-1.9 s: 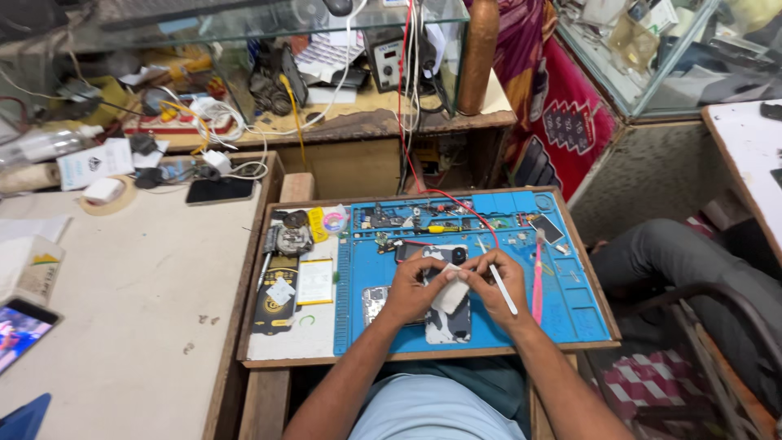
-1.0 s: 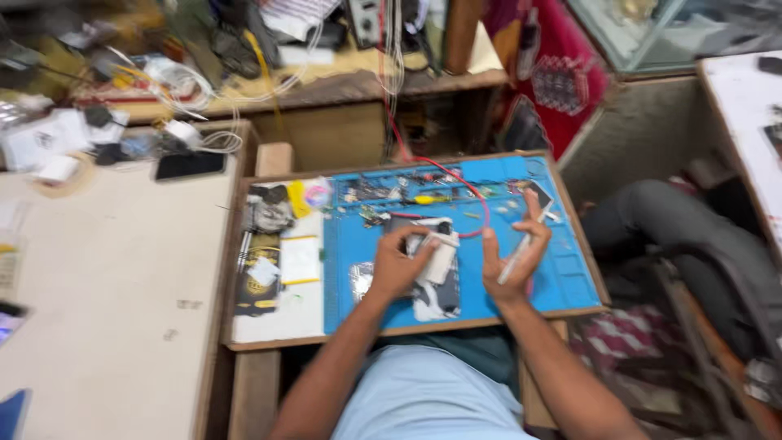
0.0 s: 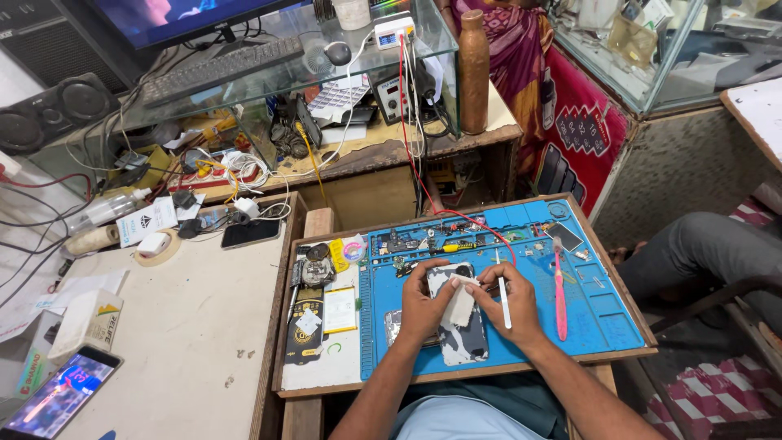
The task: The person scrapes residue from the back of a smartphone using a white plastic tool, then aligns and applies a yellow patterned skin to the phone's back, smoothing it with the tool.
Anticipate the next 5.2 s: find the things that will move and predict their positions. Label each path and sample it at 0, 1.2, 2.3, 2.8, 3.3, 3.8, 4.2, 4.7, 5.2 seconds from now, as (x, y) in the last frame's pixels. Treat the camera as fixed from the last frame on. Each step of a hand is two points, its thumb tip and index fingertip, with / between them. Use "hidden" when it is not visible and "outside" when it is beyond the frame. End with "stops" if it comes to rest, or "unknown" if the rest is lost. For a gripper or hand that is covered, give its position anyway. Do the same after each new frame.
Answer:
small white cloth: (459, 302) (455, 301) (461, 306) (457, 307) (462, 305) (470, 306) (466, 302) (492, 292) (484, 303)
slim silvery-white tweezer tool: (503, 293) (501, 295) (507, 298) (505, 300) (506, 298) (517, 301) (510, 299) (538, 293) (527, 297)
left hand: (457, 282)/(449, 264) (453, 279)/(442, 266) (456, 288)/(444, 268) (450, 284)/(447, 275) (454, 286)/(448, 274) (449, 279)/(446, 273) (455, 278)/(454, 272) (456, 281)/(457, 271) (471, 292)/(466, 274)
right hand: (469, 287)/(485, 283) (469, 287)/(482, 286) (477, 289)/(488, 287) (471, 292)/(484, 289) (477, 290)/(487, 287) (474, 293)/(485, 291) (477, 291)/(492, 291) (505, 283)/(520, 280) (494, 289)/(507, 286)

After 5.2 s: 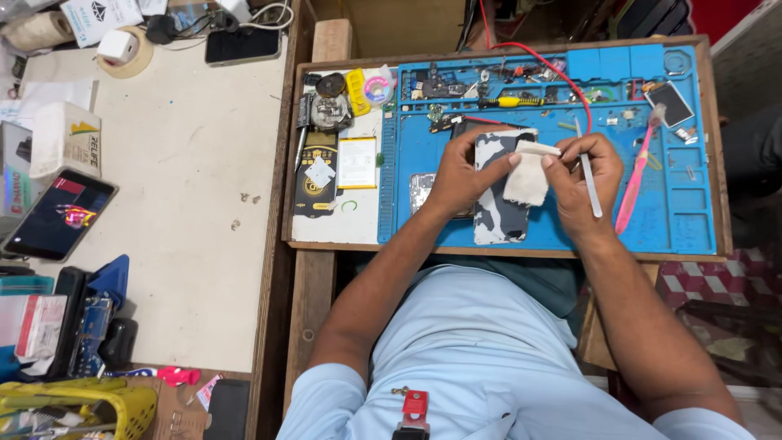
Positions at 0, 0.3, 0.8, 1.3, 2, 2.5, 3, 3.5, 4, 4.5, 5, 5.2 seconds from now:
black and white phone back panel: (501, 189) (498, 190) (494, 189) (492, 187) (489, 190) (478, 189) (476, 189) (476, 189) (477, 188) (483, 192) stops
small white cloth: (528, 175) (525, 175) (514, 173) (513, 171) (504, 172) (493, 171) (489, 168) (490, 168) (493, 168) (495, 173) (515, 183) (506, 181)
slim silvery-white tweezer tool: (589, 175) (594, 179) (557, 205) (558, 196) (553, 191) (538, 188) (537, 191) (538, 189) (558, 174) (556, 184) (567, 191) (553, 191)
left hand: (516, 160)/(513, 135) (515, 161)/(506, 139) (511, 158)/(506, 133) (512, 160)/(508, 133) (508, 156)/(500, 131) (496, 150)/(490, 130) (494, 145)/(491, 128) (497, 149)/(491, 128) (495, 148)/(489, 129) (498, 153)/(494, 133) stops
right hand: (546, 159)/(566, 158) (577, 159)/(575, 152) (526, 171)/(530, 166) (522, 161)/(529, 157) (519, 157)/(528, 150) (508, 159)/(513, 151) (506, 159)/(511, 150) (505, 159)/(510, 151) (527, 149)/(526, 134) (514, 157)/(524, 150) (523, 160)/(535, 153) (510, 161)/(524, 156)

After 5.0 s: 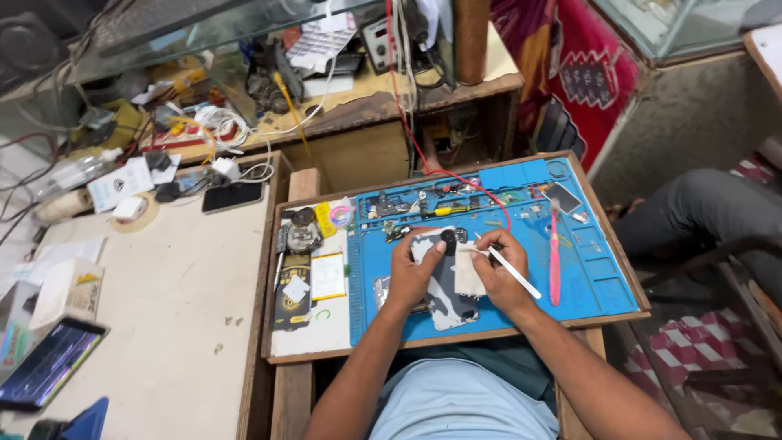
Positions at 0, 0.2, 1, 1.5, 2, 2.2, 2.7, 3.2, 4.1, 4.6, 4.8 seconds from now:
slim silvery-white tweezer tool: (512, 271) (501, 273) (505, 268) (501, 267) (496, 267) (498, 269) (510, 274) (520, 274) (503, 281) (510, 277) (506, 275)
left hand: (443, 245)/(441, 235) (445, 245)/(441, 235) (450, 247)/(442, 233) (450, 246)/(441, 233) (450, 246)/(440, 233) (450, 248)/(440, 235) (458, 252)/(445, 230) (467, 257)/(453, 231) (468, 257)/(457, 235) stops
right hand: (471, 251)/(479, 245) (462, 253)/(471, 247) (465, 252)/(477, 242) (462, 248)/(472, 241) (462, 249)/(471, 246) (462, 251)/(471, 247) (469, 254)/(481, 249) (483, 249)/(496, 247) (484, 257)/(490, 249) (472, 256)/(473, 250) (473, 257)/(474, 252)

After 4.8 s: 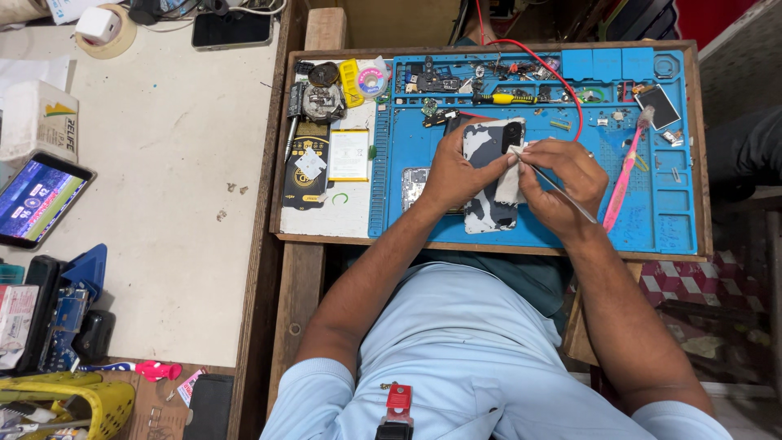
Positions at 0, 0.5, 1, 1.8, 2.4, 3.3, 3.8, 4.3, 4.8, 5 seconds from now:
small white cloth: (510, 177) (510, 180) (513, 177) (509, 177) (504, 175) (528, 152) (519, 169) (520, 166) (528, 164) (522, 169)
slim silvery-white tweezer tool: (561, 192) (560, 185) (570, 185) (561, 183) (557, 184) (576, 170) (571, 176) (570, 164) (568, 163) (573, 166)
left hand: (513, 159)/(507, 131) (516, 161)/(509, 127) (516, 158)/(507, 133) (517, 160)/(508, 133) (503, 148)/(499, 136) (491, 150)/(491, 131) (500, 161)/(500, 129) (499, 155)/(501, 128) (502, 161)/(505, 131) (502, 159)/(506, 132)
right hand: (524, 162)/(528, 156) (521, 159)/(528, 157) (529, 158)/(535, 156) (522, 158)/(529, 154) (522, 155)/(529, 151) (540, 134)/(555, 128) (536, 145)/(537, 135) (534, 137)/(538, 120) (528, 141)/(527, 122) (531, 142)/(533, 128)

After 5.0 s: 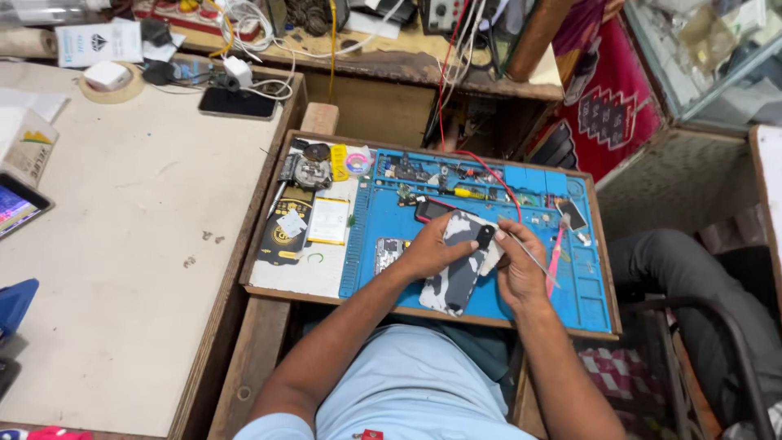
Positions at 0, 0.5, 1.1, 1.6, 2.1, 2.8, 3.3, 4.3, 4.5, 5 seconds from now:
black and white phone back panel: (458, 264) (461, 260) (461, 268) (461, 266) (458, 264) (442, 237) (445, 188) (454, 205) (457, 194) (465, 197)
small white cloth: (491, 255) (496, 251) (500, 253) (498, 254) (492, 256) (473, 274) (474, 258) (515, 233) stops
slim silvery-white tweezer tool: (532, 257) (535, 252) (537, 255) (538, 258) (533, 259) (512, 273) (518, 264) stops
left hand: (476, 245)/(480, 224) (477, 242)/(479, 223) (479, 250)/(480, 229) (479, 249)/(479, 228) (474, 244)/(473, 224) (443, 211)/(435, 199) (465, 211)/(460, 199) (450, 209)/(452, 196) (453, 210)/(457, 206) (465, 212)/(462, 218)
right hand: (499, 234)/(500, 223) (500, 232)/(504, 222) (506, 237)/(516, 233) (506, 235)/(518, 240) (497, 238)/(512, 240) (469, 256)/(488, 257) (482, 235)/(499, 238) (491, 224)/(476, 221) (492, 233)/(476, 244) (486, 246)/(477, 244)

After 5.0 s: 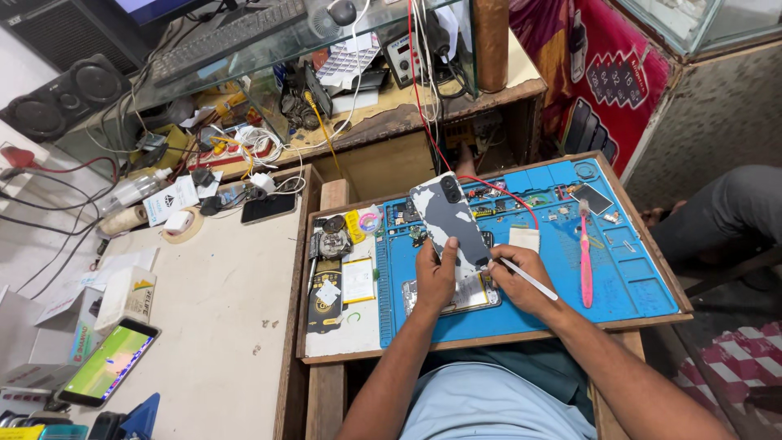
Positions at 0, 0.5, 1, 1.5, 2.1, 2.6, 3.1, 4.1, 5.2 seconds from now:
black and white phone back panel: (452, 226) (455, 226) (441, 227) (445, 226) (468, 230) (463, 235) (448, 235) (447, 229) (444, 228)
slim silvery-white tweezer tool: (527, 277) (517, 278) (519, 278) (526, 278) (516, 287) (514, 291) (524, 293) (524, 282) (519, 285)
left hand: (453, 240)/(456, 245) (461, 244)/(460, 248) (448, 241)/(449, 250) (450, 241)/(448, 254) (464, 254)/(457, 252) (457, 254)/(454, 248) (446, 248)/(449, 253) stops
right hand: (488, 264)/(480, 264) (490, 267)/(485, 267) (482, 262)/(481, 265) (483, 262)/(483, 265) (488, 270)/(489, 264) (490, 272)/(491, 269) (494, 275)/(493, 274) (482, 265)/(484, 266) (489, 267)/(489, 265)

